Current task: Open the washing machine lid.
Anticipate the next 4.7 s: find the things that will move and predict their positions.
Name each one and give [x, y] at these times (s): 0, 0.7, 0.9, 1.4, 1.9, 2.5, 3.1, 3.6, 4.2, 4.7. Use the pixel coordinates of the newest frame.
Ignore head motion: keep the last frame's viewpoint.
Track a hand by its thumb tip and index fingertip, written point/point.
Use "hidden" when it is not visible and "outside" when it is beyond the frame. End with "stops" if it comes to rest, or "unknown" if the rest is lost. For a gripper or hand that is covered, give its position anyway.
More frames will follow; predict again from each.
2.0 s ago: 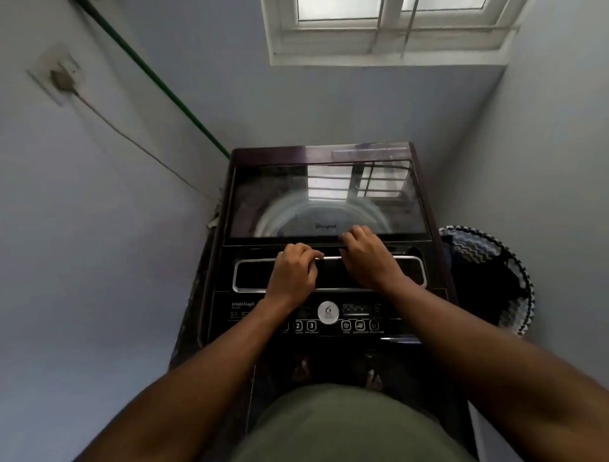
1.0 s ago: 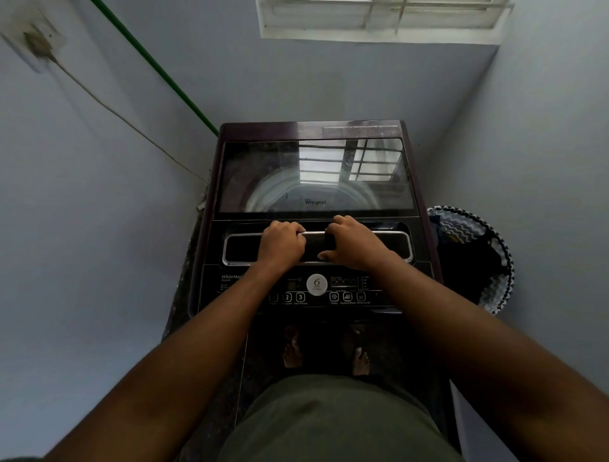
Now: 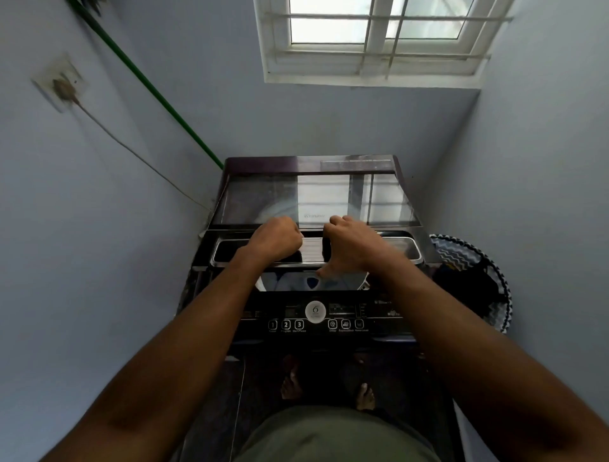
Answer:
washing machine lid: [312, 215] [315, 168] [316, 155] [315, 139] [315, 137] [316, 138] [317, 139] [319, 139] [316, 130] [310, 129]
left hand: [291, 239]/[298, 245] [313, 145]/[311, 119] [311, 118]/[307, 72] [310, 71]/[308, 12] [296, 62]/[302, 11] [298, 52]/[302, 9] [294, 54]/[302, 17] [296, 66]/[298, 16] [304, 61]/[316, 41] [378, 143]/[389, 136]
right hand: [316, 277]/[328, 242] [320, 138]/[324, 119] [321, 105]/[321, 102] [327, 89]/[325, 21] [328, 78]/[323, 13] [330, 68]/[334, 10] [329, 68]/[333, 13] [328, 74]/[333, 13] [346, 75]/[340, 62] [413, 141]/[412, 137]

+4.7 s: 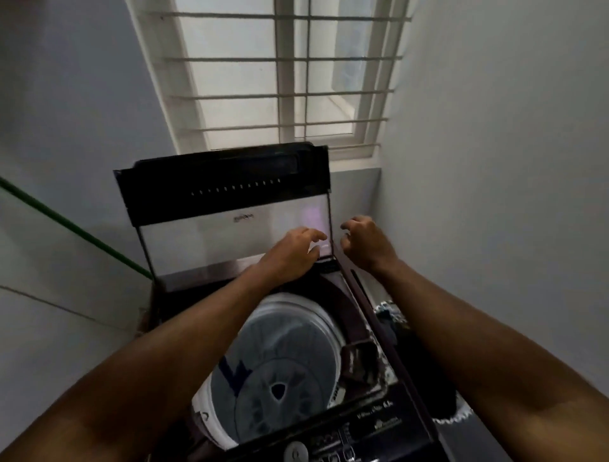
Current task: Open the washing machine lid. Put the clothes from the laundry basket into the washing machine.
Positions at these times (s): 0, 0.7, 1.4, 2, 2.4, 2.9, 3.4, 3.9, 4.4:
black garment: [423, 367] [423, 367] [414, 370] [426, 358] [448, 333] [377, 302] [293, 344] [304, 371] [282, 377]
left hand: [317, 247]/[325, 237] [407, 307]/[414, 301] [422, 337]/[420, 330] [420, 343]/[419, 319] [438, 294]/[437, 278] [353, 262]/[352, 243] [285, 311]/[283, 284] [284, 346]/[286, 314] [266, 349]/[260, 320]
right hand: [347, 238]/[345, 232] [457, 332]/[452, 327] [421, 369]/[423, 343] [441, 336]/[438, 338] [448, 286]/[451, 290] [366, 254]/[365, 254] [292, 305]/[285, 302] [296, 344]/[286, 331] [272, 350]/[261, 335]

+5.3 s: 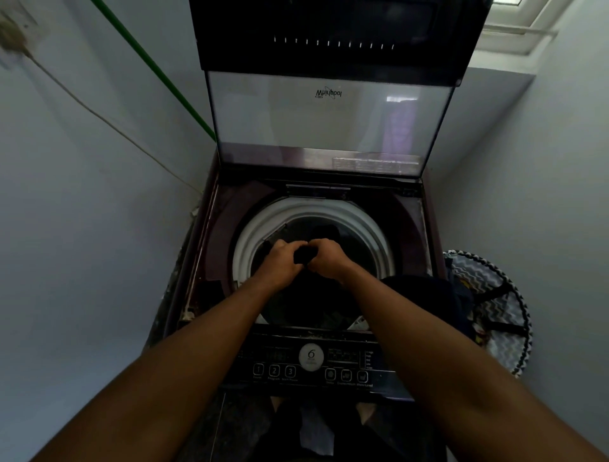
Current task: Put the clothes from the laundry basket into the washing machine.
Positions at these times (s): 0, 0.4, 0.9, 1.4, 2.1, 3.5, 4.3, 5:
black garment: [312, 288] [325, 284] [314, 267] [344, 296] stops
blue striped shirt: [461, 297] [461, 297] [461, 297] [461, 297] [461, 297] [524, 282] [390, 252] [358, 253]
left hand: [302, 266]/[306, 243] [295, 260]/[297, 250] [292, 252]/[289, 245] [329, 246]/[336, 237] [482, 281]/[494, 273] [534, 294]/[539, 221] [366, 232]/[383, 191] [342, 246]/[355, 212]
right hand: [308, 265]/[305, 256] [364, 302]/[360, 287] [310, 233]/[309, 217] [360, 227]/[354, 226] [485, 297]/[479, 293] [533, 227]/[524, 229] [401, 236]/[415, 211] [396, 228]/[394, 226]

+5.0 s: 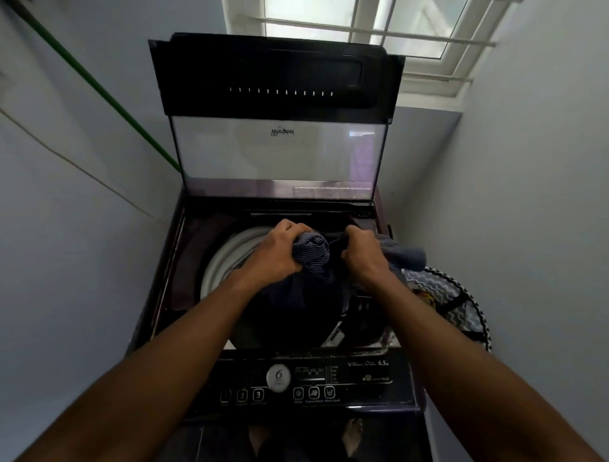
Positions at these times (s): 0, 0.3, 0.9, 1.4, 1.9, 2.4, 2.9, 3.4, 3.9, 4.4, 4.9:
blue striped shirt: [319, 271] [341, 270] hidden hidden hidden hidden hidden hidden hidden hidden hidden
tan brown garment: [420, 316] [420, 316] [420, 316] [420, 316] [420, 316] [413, 314] [434, 298] [448, 277] [408, 250] [335, 246] [291, 276]
left hand: [303, 266]/[312, 234] [280, 275]/[280, 230] [299, 276]/[309, 261] [387, 273]/[396, 268] [439, 293]/[443, 285] [432, 300]/[429, 294] [428, 297]/[427, 271] [445, 271]/[446, 253] [408, 237]/[408, 216] [321, 235]/[321, 218] [287, 261]/[287, 250]
right hand: [352, 246]/[349, 244] [296, 254]/[292, 250] [363, 264]/[366, 254] [425, 286]/[426, 282] [441, 315]/[441, 316] [405, 315]/[425, 316] [447, 282]/[435, 282] [458, 262]/[443, 265] [416, 235]/[393, 239] [337, 233]/[323, 235] [303, 259]/[305, 262]

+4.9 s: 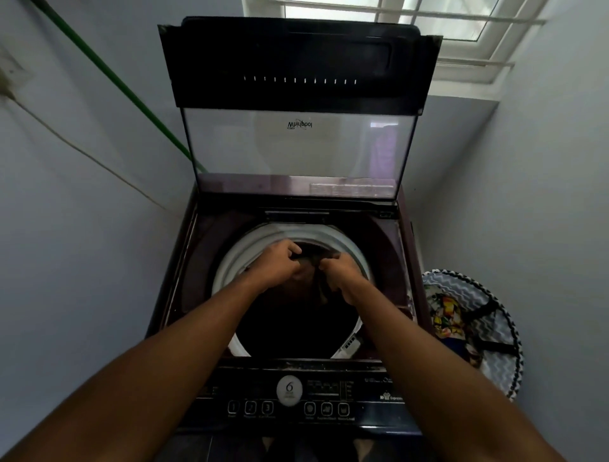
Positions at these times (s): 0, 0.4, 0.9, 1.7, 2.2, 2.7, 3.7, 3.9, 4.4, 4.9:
colorful floral cloth: [447, 317] [447, 317] [447, 317] [447, 317] [450, 313] [451, 317] [494, 293] [466, 282] [406, 264] [411, 273]
left hand: [300, 265]/[301, 253] [318, 259]/[326, 251] [390, 251]/[400, 249] [472, 328]/[466, 329] [452, 323]/[440, 316] [453, 323]/[447, 311] [504, 275]/[497, 265] [473, 252]/[472, 240] [343, 236]/[347, 228] [342, 275]/[337, 258]
right hand: [317, 263]/[320, 265] [338, 250]/[333, 251] [410, 255]/[405, 250] [477, 336]/[467, 340] [446, 321]/[450, 316] [440, 327]/[439, 322] [508, 253]/[513, 252] [478, 233]/[471, 230] [353, 224]/[354, 221] [335, 267]/[338, 264]

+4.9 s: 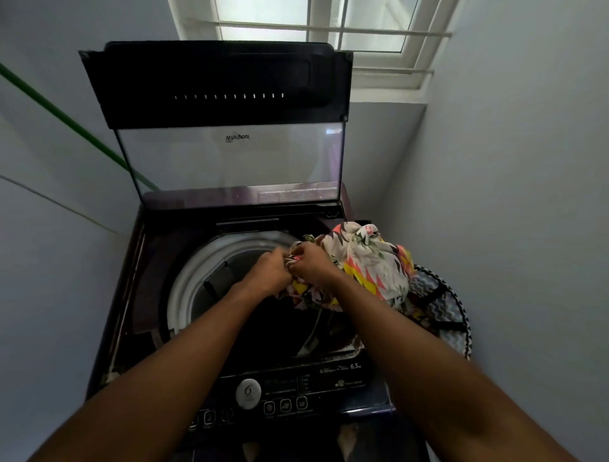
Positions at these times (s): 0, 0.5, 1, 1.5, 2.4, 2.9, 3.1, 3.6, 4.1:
colorful floral cloth: [357, 265] [346, 271] [348, 272] [326, 266] [329, 285] [340, 284] [339, 283] [322, 275] [330, 268]
left hand: [293, 274]/[287, 259] [353, 280]/[358, 232] [351, 273]/[343, 232] [292, 271]/[279, 240] [333, 267]/[334, 251] [351, 275]/[353, 236] [353, 275]/[348, 236] [298, 255]/[307, 232] [266, 274]/[266, 270]
right hand: [286, 268]/[289, 265] [342, 267]/[369, 243] [348, 252]/[360, 240] [283, 253]/[292, 245] [334, 245]/[344, 232] [347, 255]/[363, 248] [350, 247]/[361, 242] [305, 237]/[313, 238] [270, 264]/[280, 262]

